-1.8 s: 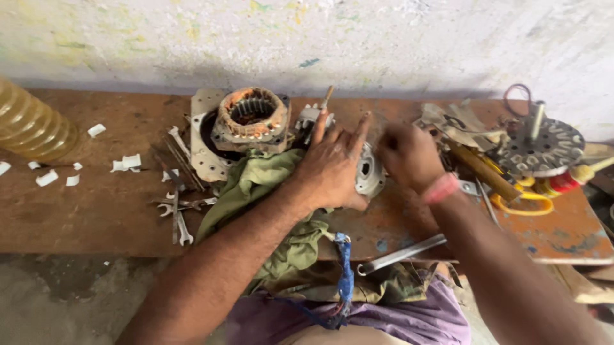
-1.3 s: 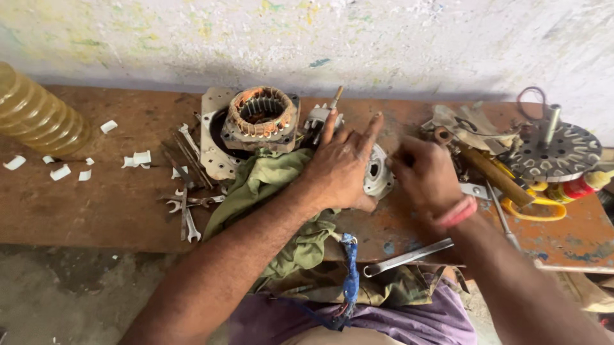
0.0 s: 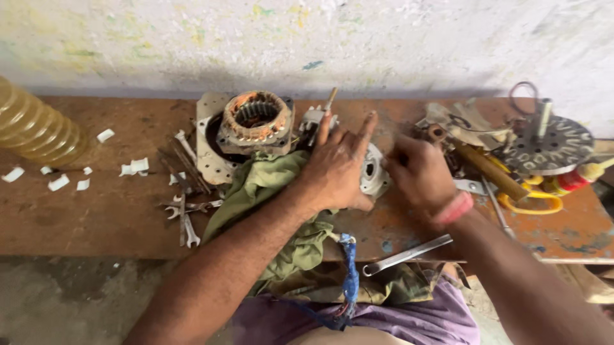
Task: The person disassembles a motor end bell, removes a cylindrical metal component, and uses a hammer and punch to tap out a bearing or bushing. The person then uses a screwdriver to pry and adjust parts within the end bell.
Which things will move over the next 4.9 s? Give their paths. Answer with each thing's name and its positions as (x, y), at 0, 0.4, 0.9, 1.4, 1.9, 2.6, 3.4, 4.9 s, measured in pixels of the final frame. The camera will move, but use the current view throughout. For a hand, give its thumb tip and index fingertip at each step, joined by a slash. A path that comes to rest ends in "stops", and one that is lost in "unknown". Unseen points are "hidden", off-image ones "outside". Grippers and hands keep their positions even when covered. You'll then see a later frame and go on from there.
round silver motor end bell: (366, 172) (369, 173) (369, 174) (373, 175) (381, 170) (376, 187) (376, 187) (373, 172)
small green-backed sandpaper piece: hidden hidden (402, 166) (413, 168) (424, 170) (406, 169) (431, 143) hidden
left hand: (368, 207)/(367, 111) (368, 208)/(368, 113) (370, 209)/(369, 114) (378, 214)/(382, 113) (392, 189)/(374, 110) (404, 166)/(397, 157) (396, 153)/(396, 167) (380, 208)/(366, 128)
right hand: (385, 158)/(392, 157) (380, 155)/(387, 156) (386, 163)/(395, 164) (414, 139)/(413, 138) (423, 166)/(422, 173) (414, 169)/(410, 166) (437, 139)/(448, 140) (381, 140)/(392, 144)

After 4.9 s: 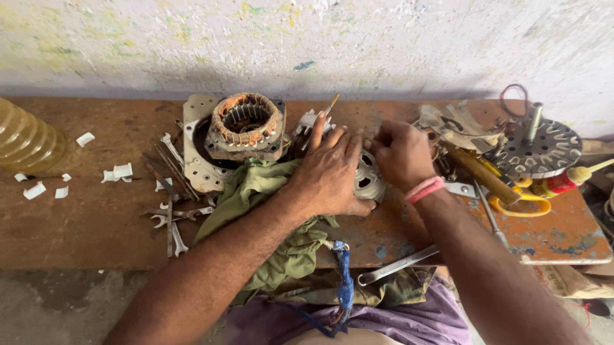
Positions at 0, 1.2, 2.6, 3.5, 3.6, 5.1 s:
green cloth rag: (257, 211) (257, 211) (257, 211) (257, 211) (257, 211) (75, 169)
left hand: (370, 214)/(354, 133) (367, 215)/(349, 122) (365, 210)/(349, 120) (373, 214)/(363, 120) (370, 192)/(349, 117) outside
right hand: (370, 145)/(381, 148) (368, 159)/(381, 160) (361, 154)/(367, 153) (372, 170)/(379, 171) (374, 167)/(380, 168) (382, 165)/(386, 171)

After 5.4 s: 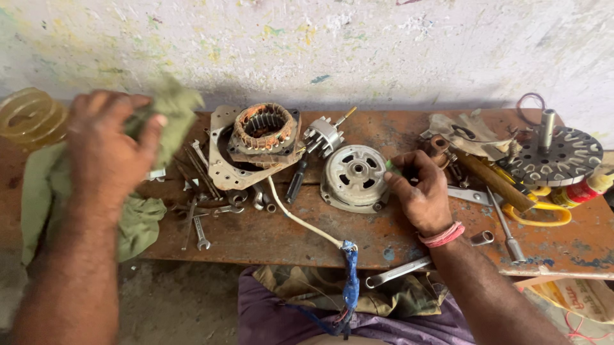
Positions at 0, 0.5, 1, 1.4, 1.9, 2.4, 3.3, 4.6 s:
small green-backed sandpaper piece: (391, 166) (393, 167) (395, 169) (396, 170) (376, 164) (386, 165) hidden (380, 155)
left hand: (162, 122)/(146, 104) (284, 340)/(293, 311) outside/(292, 336) (367, 213)/(370, 130) (369, 212)/(372, 126) (373, 216)/(368, 122) (371, 212)/(359, 120) (366, 168)/(356, 109)
right hand: (389, 174)/(395, 167) (392, 168)/(397, 163) (395, 163)/(397, 160) (388, 168)/(391, 162) (377, 172)/(382, 166) (384, 169)/(390, 165) (368, 145)/(377, 146) (369, 157)/(382, 161)

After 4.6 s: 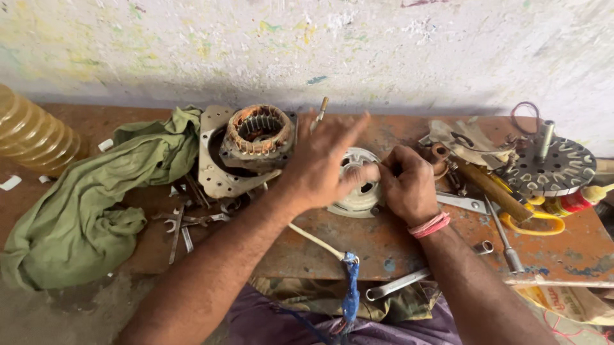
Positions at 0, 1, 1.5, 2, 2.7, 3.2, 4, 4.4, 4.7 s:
round silver motor end bell: (356, 184) (356, 184) (356, 184) (356, 184) (356, 184) (367, 184) (366, 198) stops
silver rotor with shaft: (313, 129) (334, 131) (179, 130) (176, 170) stops
small green-backed sandpaper piece: (386, 165) hidden hidden hidden (394, 152) (392, 155) (389, 159) (392, 171) (395, 170)
left hand: (373, 179)/(365, 118) (326, 141)/(326, 119) (178, 148)/(168, 123) (170, 202)/(180, 142) (352, 216)/(349, 167) (368, 221)/(365, 143) (373, 168)/(369, 173) (374, 174)/(374, 172) (376, 179)/(377, 176)
right hand: (374, 167)/(387, 171) (379, 169)/(390, 173) (377, 169)/(388, 172) (379, 166)/(388, 168) (400, 155)/(399, 152) (393, 161)/(397, 156) (412, 170)/(410, 146) (411, 171)/(411, 150) (411, 168)/(408, 165)

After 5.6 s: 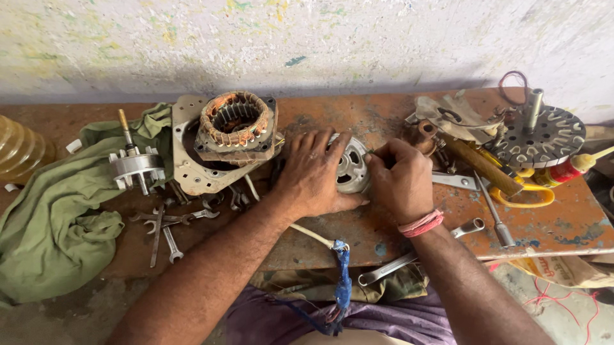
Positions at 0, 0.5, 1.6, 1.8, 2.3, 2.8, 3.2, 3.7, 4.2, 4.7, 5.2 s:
round silver motor end bell: (347, 167) (348, 167) (348, 169) (344, 165) (343, 168) (344, 173) (344, 172) (344, 171) (340, 168) (345, 182) (345, 182)
small green-backed sandpaper piece: hidden hidden hidden hidden hidden hidden hidden hidden (380, 166) (362, 170) (357, 169)
left hand: (359, 207)/(345, 133) (360, 203)/(343, 131) (358, 203)/(340, 132) (354, 204)/(336, 131) (355, 205)/(336, 130) (356, 207)/(334, 120) (355, 207)/(334, 120) (356, 206)/(336, 119) (360, 197)/(347, 117) (352, 168)/(353, 162) (356, 170)/(352, 163)
right hand: (371, 160)/(378, 160) (369, 152)/(379, 158) (361, 143)/(371, 147) (363, 151)/(376, 154) (359, 150)/(372, 156) (349, 139)/(359, 142) (359, 149)/(371, 154) (351, 140)/(363, 141) (379, 154)/(381, 158) (367, 168)/(361, 169) (363, 177)/(362, 170)

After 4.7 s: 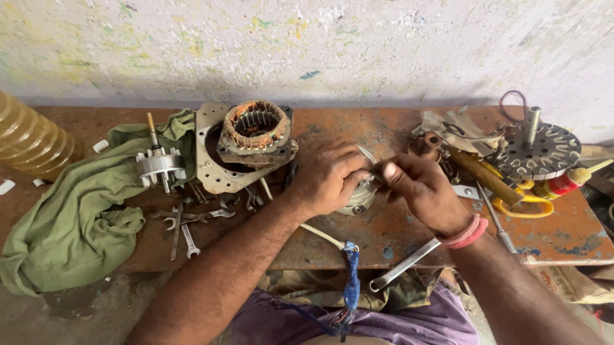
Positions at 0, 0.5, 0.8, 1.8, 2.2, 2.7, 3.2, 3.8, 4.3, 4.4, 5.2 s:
round silver motor end bell: (357, 187) (357, 187) (357, 187) (357, 175) stops
left hand: (366, 175)/(367, 169) (369, 176)/(366, 170) (365, 180)/(361, 172) (368, 213)/(359, 135) (364, 215)/(353, 132) (363, 210)/(352, 128) (363, 213)/(353, 129) (365, 214)/(357, 124) (364, 212)/(353, 123) stops
right hand: (380, 175)/(374, 176) (376, 183)/(376, 177) (372, 187)/(377, 184) (384, 175)/(390, 181) (378, 157)/(384, 163) (378, 163)/(385, 165) (376, 155)/(380, 157) (368, 150)/(368, 146) (362, 146)/(367, 152) (374, 156)/(379, 159) (366, 149)/(370, 149)

